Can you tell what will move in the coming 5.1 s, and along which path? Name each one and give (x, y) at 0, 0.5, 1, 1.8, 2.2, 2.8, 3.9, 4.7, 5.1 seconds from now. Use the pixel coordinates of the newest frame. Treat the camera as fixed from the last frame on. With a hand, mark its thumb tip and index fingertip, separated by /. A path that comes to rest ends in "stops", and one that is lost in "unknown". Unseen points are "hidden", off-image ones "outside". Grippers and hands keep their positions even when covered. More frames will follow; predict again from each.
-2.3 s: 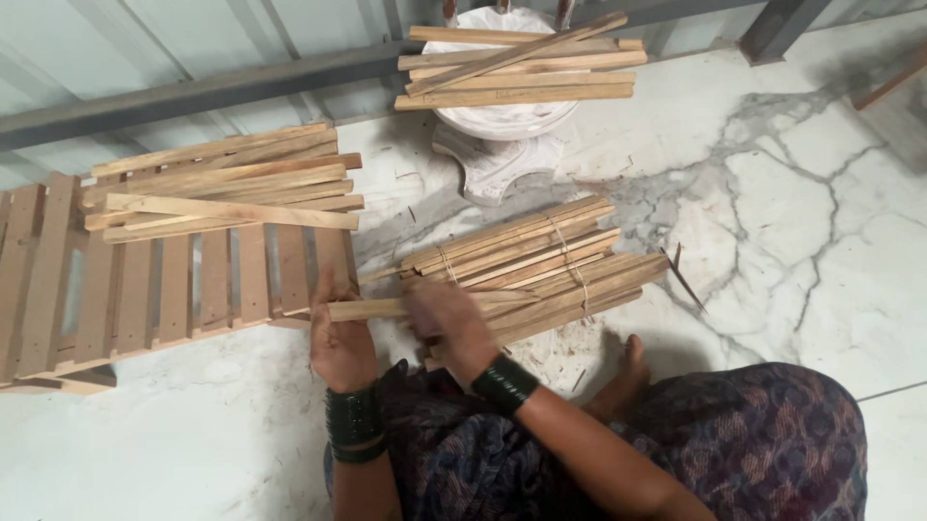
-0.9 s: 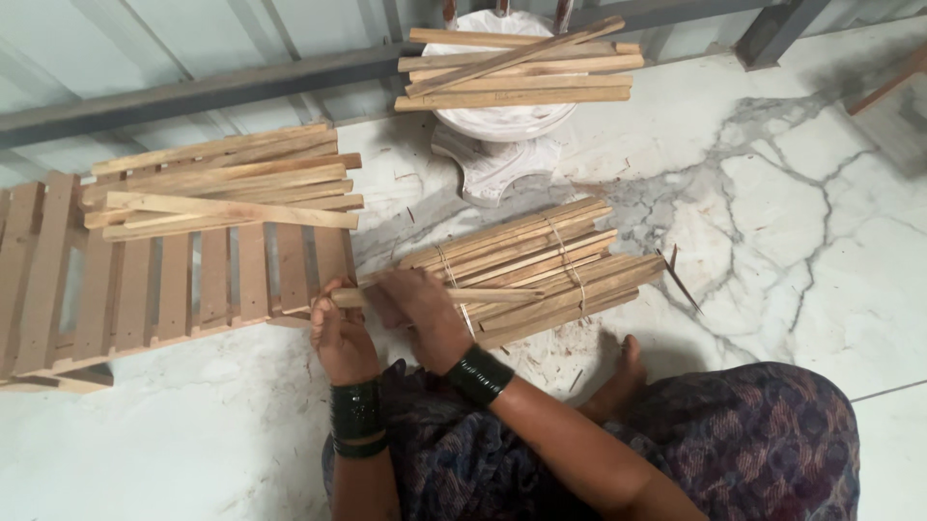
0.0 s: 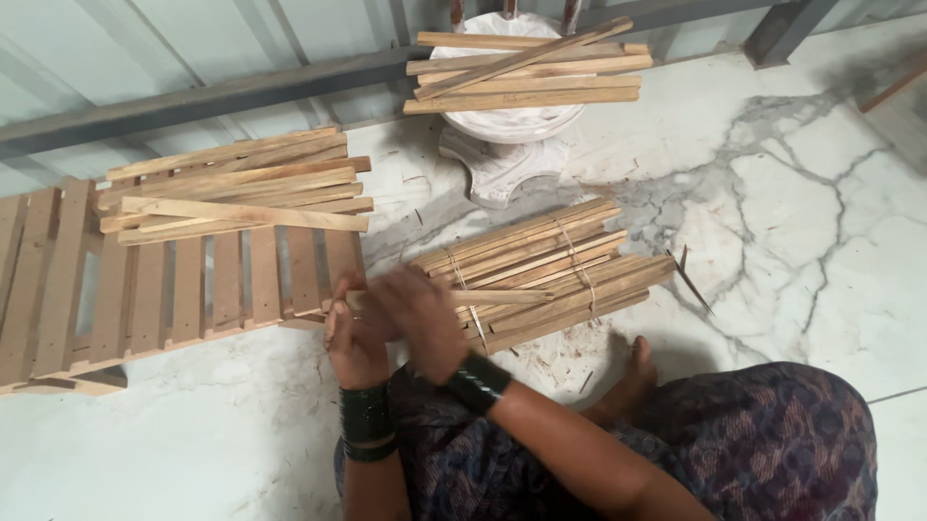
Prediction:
thin wooden slat: (450, 298) (443, 291) (446, 294) (447, 293) (445, 296) (473, 290) (445, 291) (446, 292) (470, 293)
small piece of sandpaper: (381, 310) (456, 289) (517, 290) (517, 290) (394, 298) (400, 302) (508, 283) (501, 283) (428, 297)
left hand: (337, 309)/(347, 280) (341, 301)/(354, 278) (343, 301)/(350, 280) (342, 300)/(344, 280) (340, 305)/(342, 286) (381, 298)/(382, 281) (342, 302)/(342, 283) (345, 301)/(344, 282) (371, 303)/(369, 287)
right hand: (400, 321)/(378, 284) (455, 306)/(444, 271) (524, 302)/(511, 271) (522, 309)/(509, 268) (407, 316)/(389, 278) (415, 321)/(398, 278) (520, 305)/(505, 267) (514, 305)/(493, 264) (437, 317)/(423, 294)

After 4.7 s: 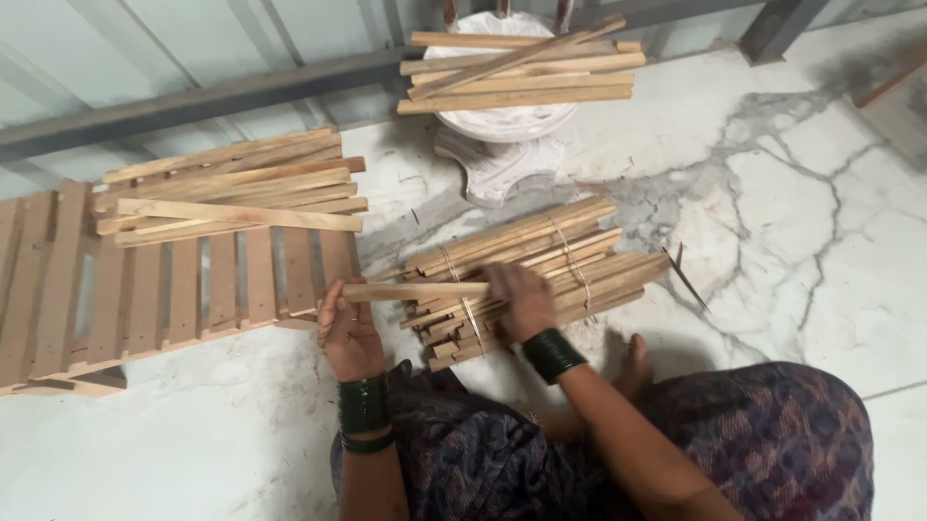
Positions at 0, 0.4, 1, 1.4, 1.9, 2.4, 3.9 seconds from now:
thin wooden slat: (443, 291) (467, 292) (481, 290) (490, 283) (491, 283) (427, 302) (426, 303)
small piece of sandpaper: (498, 282) (425, 296) (407, 306) (481, 275) (511, 266) (435, 301) (480, 294)
left hand: (342, 301)/(341, 282) (368, 302)/(366, 287) (384, 302)/(384, 278) (398, 288)/(399, 269) (400, 293)/(396, 273) (315, 314)/(315, 289) (309, 315)/(312, 292)
right hand: (511, 304)/(490, 263) (434, 316)/(420, 293) (426, 332)/(399, 292) (479, 297)/(478, 259) (510, 286)/(502, 243) (436, 313)/(434, 272) (476, 296)/(464, 278)

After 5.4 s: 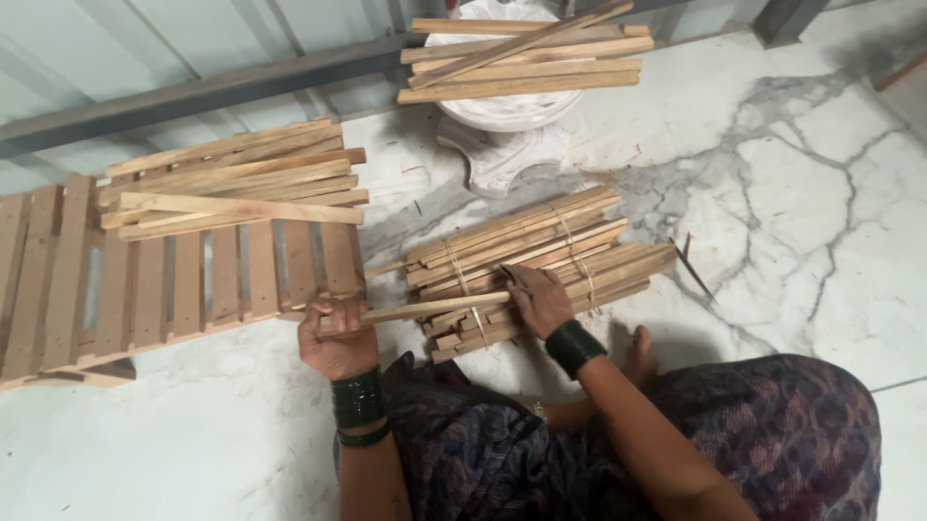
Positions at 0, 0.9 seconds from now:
small piece of sandpaper: (514, 282) (431, 309)
right hand: (511, 281)/(511, 261) (435, 314)/(426, 293)

